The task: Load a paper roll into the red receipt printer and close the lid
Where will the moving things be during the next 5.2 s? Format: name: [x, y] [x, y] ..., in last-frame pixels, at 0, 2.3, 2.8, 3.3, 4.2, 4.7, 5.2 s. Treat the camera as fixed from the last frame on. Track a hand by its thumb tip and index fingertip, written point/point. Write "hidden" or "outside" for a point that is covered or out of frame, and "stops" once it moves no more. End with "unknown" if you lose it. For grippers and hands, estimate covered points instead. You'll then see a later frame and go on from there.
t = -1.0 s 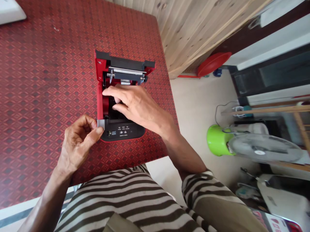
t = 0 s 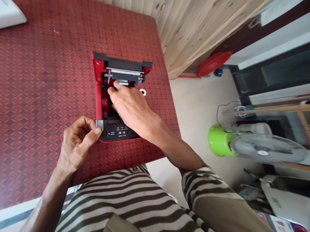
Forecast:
red receipt printer with black lid: [119, 93] [122, 99] hidden hidden [130, 96] [122, 90] [115, 98]
black paper roll with white end: [112, 103] [192, 103] [171, 106] [142, 122] stops
black paper roll with white end: [143, 93] [143, 93] [143, 93] [143, 93] [163, 79] [148, 94] [184, 149]
right hand: [116, 95]/[110, 94] [179, 104]/[183, 102] [156, 111]/[163, 104] [139, 126]/[138, 115] [153, 88]/[153, 84] [141, 114]/[147, 97] [164, 139]/[151, 138]

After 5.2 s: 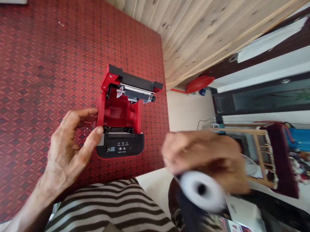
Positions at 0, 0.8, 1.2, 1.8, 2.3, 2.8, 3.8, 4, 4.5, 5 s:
red receipt printer with black lid: [123, 115] [117, 114] [118, 113] [124, 113] [124, 114] [123, 112] [126, 112] stops
black paper roll with white end: [200, 191] [114, 108] [114, 109] [119, 114] [119, 114] [119, 114] [119, 113] [119, 114] [122, 117] [122, 117]
left hand: [101, 128]/[97, 113] [100, 128]/[97, 115] [100, 128]/[97, 115] [98, 124]/[96, 113] [103, 126]/[97, 113] [104, 129]/[96, 112] [116, 141]/[114, 131] [115, 142]/[116, 127] [118, 142]/[127, 139] [113, 152]/[127, 149]
right hand: [180, 179]/[158, 166] [121, 113]/[114, 111] [120, 112]/[112, 109] [138, 129]/[143, 119] [140, 131]/[142, 123] [137, 143]/[142, 131] [120, 135]/[121, 136] [125, 133]/[125, 140] [136, 139]/[134, 143] [147, 154]/[154, 149]

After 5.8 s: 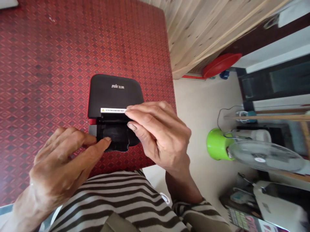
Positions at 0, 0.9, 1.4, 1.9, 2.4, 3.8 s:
red receipt printer with black lid: [114, 108] [115, 112] [117, 114] [118, 113] [119, 112] [111, 102]
left hand: [98, 146]/[113, 148] [93, 148]/[107, 137] [86, 119]/[83, 111] [96, 130]/[90, 115] [99, 127]/[92, 114] [95, 117]/[89, 107]
right hand: [129, 123]/[124, 117] [131, 135]/[123, 128] [154, 131]/[150, 125] [149, 128]/[146, 124] [151, 126]/[147, 122] [111, 94]/[105, 96]

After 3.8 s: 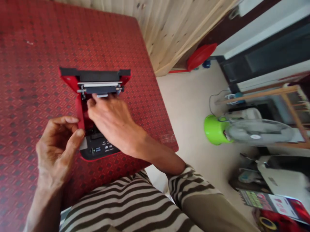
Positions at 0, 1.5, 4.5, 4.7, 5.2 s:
black paper roll with white end: [133, 131] [133, 131] [134, 135] [111, 113] [95, 106]
black paper roll with white end: [92, 110] [141, 101] [125, 100] stops
left hand: [83, 131]/[76, 122] [91, 131]/[74, 112] unknown
right hand: [96, 106]/[92, 108] [136, 107]/[137, 101] [130, 166]/[129, 134] [111, 130]/[112, 112] [100, 111]/[97, 102]

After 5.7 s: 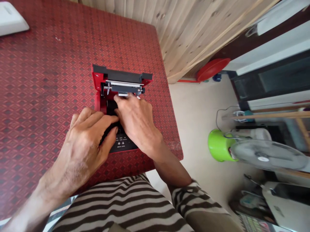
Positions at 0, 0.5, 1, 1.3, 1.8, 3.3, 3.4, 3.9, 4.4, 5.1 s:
red receipt printer with black lid: [119, 105] [119, 105] [119, 105] [119, 105] [119, 105] [119, 105] [119, 105] [119, 105] [119, 105] [119, 113]
black paper roll with white end: [113, 106] [112, 108] [111, 108] [112, 109] [118, 110] [119, 109] [119, 111] [117, 110] [118, 111] hidden
left hand: [114, 128]/[119, 124] [116, 139]/[121, 123] [116, 137]/[121, 124] [115, 135]/[120, 126] [115, 132]/[121, 128] [111, 122]/[116, 116] [112, 121]/[118, 116] [106, 135]/[120, 127] [105, 91]/[112, 48] [106, 133]/[128, 119]
right hand: [121, 103]/[114, 101] [123, 103]/[114, 100] [118, 106]/[113, 107] [122, 108]/[113, 108] [125, 134]/[118, 128] [136, 122]/[129, 123] [129, 124]/[121, 126] [128, 128]/[123, 132] [133, 137]/[124, 132] [132, 145]/[128, 139]

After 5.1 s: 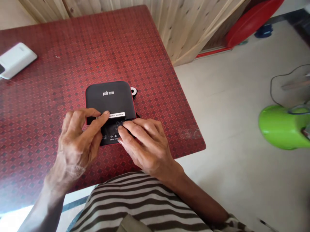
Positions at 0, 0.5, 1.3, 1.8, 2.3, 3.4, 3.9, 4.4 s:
red receipt printer with black lid: [110, 110] [110, 109] [113, 116] [111, 119] [110, 114] [109, 105] [107, 102] [108, 108]
black paper roll with white end: hidden hidden hidden hidden [111, 109] [106, 107] [101, 115] [158, 115]
left hand: [97, 129]/[113, 113] [97, 130]/[114, 113] [92, 122]/[89, 109] [88, 127]/[88, 111] [92, 127]/[89, 110] [91, 129]/[89, 114] [91, 130]/[87, 113] [115, 151]/[89, 115]
right hand: [123, 138]/[118, 133] [124, 127]/[118, 113] [139, 124]/[141, 108] [142, 123]/[139, 109] [142, 125]/[137, 112] [110, 102]/[109, 108] [116, 112]/[109, 110] [155, 121]/[155, 111]

